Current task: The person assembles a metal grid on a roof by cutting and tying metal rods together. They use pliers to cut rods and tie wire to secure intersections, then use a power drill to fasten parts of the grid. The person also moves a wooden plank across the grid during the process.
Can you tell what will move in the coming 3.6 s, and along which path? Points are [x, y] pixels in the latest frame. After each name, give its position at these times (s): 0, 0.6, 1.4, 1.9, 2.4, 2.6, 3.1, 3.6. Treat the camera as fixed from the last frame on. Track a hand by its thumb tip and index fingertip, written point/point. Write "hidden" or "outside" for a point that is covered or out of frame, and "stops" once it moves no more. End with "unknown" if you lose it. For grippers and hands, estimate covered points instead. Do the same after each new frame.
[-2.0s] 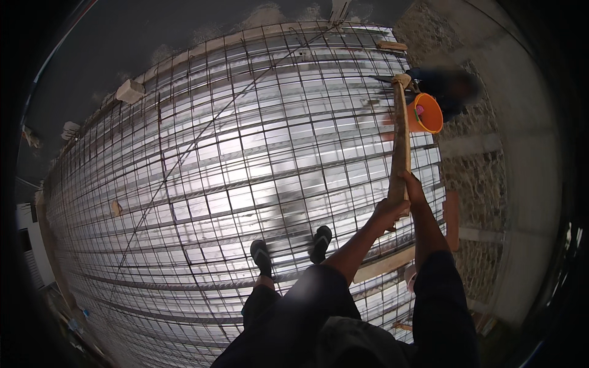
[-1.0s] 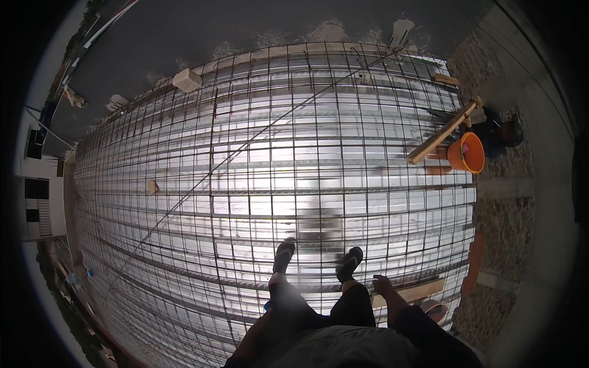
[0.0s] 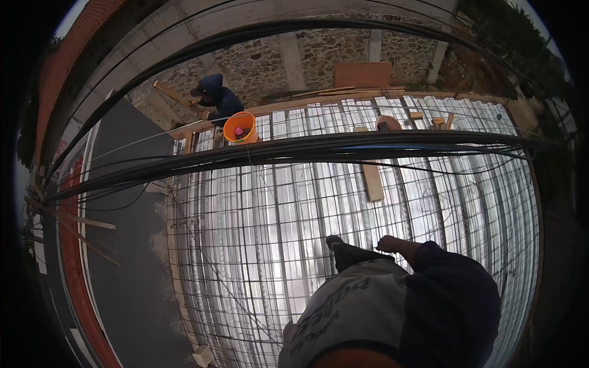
left hand: [295, 318]/[296, 318] [282, 301]/[281, 299] [428, 265]/[421, 267] [445, 249]/[440, 250] [473, 208]/[470, 208] [495, 189]/[491, 192] [488, 190]/[485, 191] [527, 201]/[523, 200]
right hand: [376, 252]/[380, 252] [386, 338]/[385, 337] [419, 338]/[417, 339] [461, 313]/[460, 312] [496, 277]/[492, 278] [491, 285]/[492, 282] [489, 282]/[490, 278] [525, 258]/[522, 259]

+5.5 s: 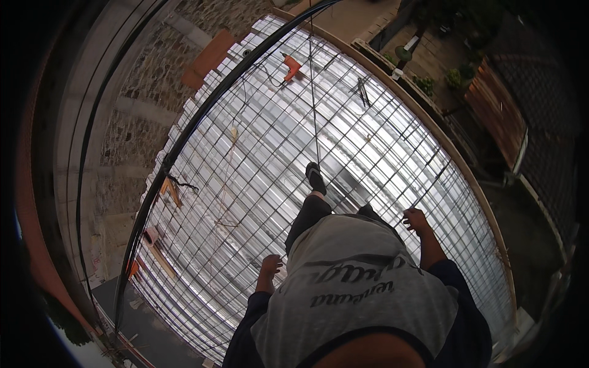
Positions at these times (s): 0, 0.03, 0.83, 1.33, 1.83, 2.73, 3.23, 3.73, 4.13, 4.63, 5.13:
long black-handled pliers: [363, 92] [363, 92] [363, 92] [363, 92] [363, 92] [363, 92] [327, 84] [315, 61] [317, 55] [316, 51] [313, 50]
left hand: [277, 254]/[279, 254] [275, 251]/[277, 252] [281, 142]/[280, 148] [311, 115]/[309, 120] [289, 100]/[284, 102] [281, 83]/[281, 78] [287, 77]/[283, 77] [290, 75]/[286, 76] [291, 85]/[284, 77] [291, 86]/[285, 77] unknown
right hand: [405, 213]/[404, 214] [401, 211]/[401, 213] [382, 195]/[380, 199] [399, 134]/[397, 140] [372, 119]/[378, 117] [365, 99]/[369, 102] [329, 92]/[334, 94] [326, 67]/[322, 60] [329, 58]/[323, 51] [325, 53]/[322, 48] [321, 50]/[318, 46]

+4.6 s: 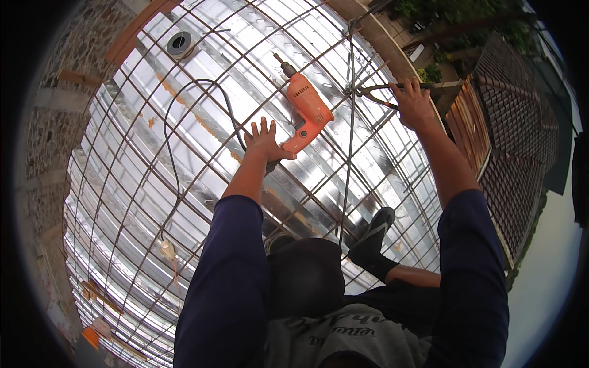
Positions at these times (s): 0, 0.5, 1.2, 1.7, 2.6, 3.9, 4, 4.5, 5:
long black-handled pliers: [388, 95] [380, 86] [384, 100] [385, 102] [385, 97] [386, 99] [389, 99] [391, 104] [395, 102]
right hand: [404, 105]/[395, 85] [395, 91]/[386, 75] [394, 108]/[398, 109] [394, 108]/[391, 106] [388, 106]/[388, 102] [392, 110]/[392, 109] [392, 111]/[396, 109] [399, 114]/[403, 108] [404, 111]/[408, 117]

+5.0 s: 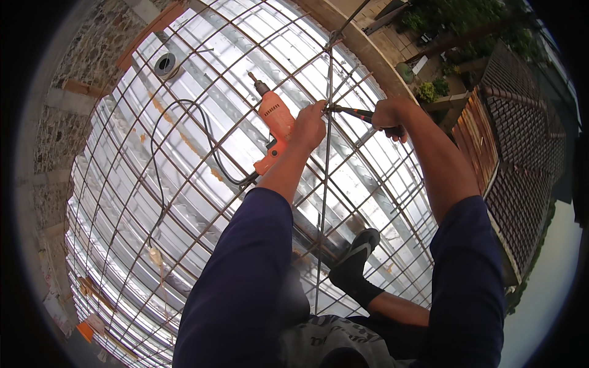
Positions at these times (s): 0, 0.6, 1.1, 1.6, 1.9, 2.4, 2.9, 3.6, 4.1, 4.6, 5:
long black-handled pliers: [364, 116] [365, 117] [367, 118] [369, 115] [366, 120] [369, 117] [367, 113] [364, 127] [360, 131] [359, 132] [364, 113]
left hand: [326, 120]/[324, 102] [357, 120]/[362, 114] [377, 125]/[371, 107] [374, 122]/[375, 112] [377, 129]/[375, 119] [370, 127]/[371, 117] [371, 123]/[374, 103] [242, 161]/[243, 146] stops
right hand: [382, 126]/[388, 132] [380, 122]/[382, 110] [383, 132]/[382, 135] [389, 128]/[389, 124] [382, 140]/[384, 146] [379, 133]/[388, 142] [376, 127]/[381, 118] [374, 140]/[371, 136] [359, 148]/[372, 144] [366, 156]/[374, 159] [377, 119]/[377, 113]

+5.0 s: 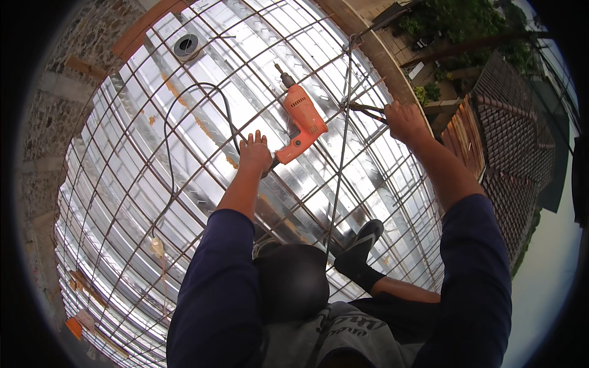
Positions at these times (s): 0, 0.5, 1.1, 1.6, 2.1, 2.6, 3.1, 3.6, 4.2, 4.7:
long black-handled pliers: [382, 114] [380, 108] [375, 126] [376, 125] [372, 127] [376, 117] [374, 130] [378, 114] [378, 120] [384, 108]
right hand: [392, 120]/[393, 115] [393, 113]/[391, 107] [380, 138]/[386, 131] [373, 132]/[380, 139] [370, 138]/[376, 144] [386, 120]/[386, 119] [372, 141]/[378, 143] [381, 116]/[385, 112] [384, 128]/[387, 124] [391, 108]/[395, 99]

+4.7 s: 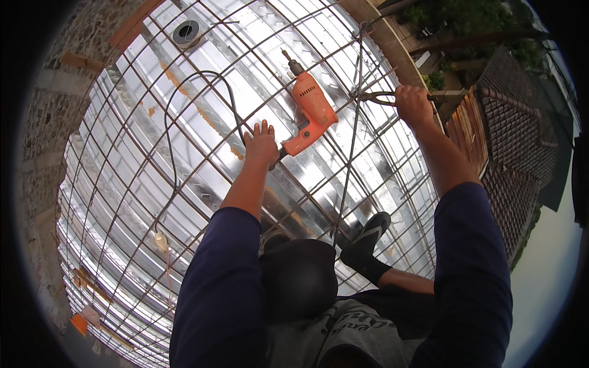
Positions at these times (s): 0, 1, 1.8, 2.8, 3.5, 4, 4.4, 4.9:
long black-handled pliers: [394, 98] [392, 103] [381, 121] [378, 129] [390, 109] [382, 120] [384, 131] [393, 145]
left hand: [268, 148]/[268, 125] [267, 146]/[267, 126] [268, 146]/[268, 125] [268, 147]/[268, 126] [270, 146]/[270, 124] [271, 147]/[272, 126] [267, 147]/[266, 125] [257, 184]/[254, 169]
right hand: [402, 98]/[406, 90] [393, 111]/[401, 102] [385, 132]/[382, 128] [368, 137]/[378, 144] [399, 114]/[399, 104] [383, 128]/[385, 138] [389, 145]/[384, 137] [397, 163]/[404, 144]

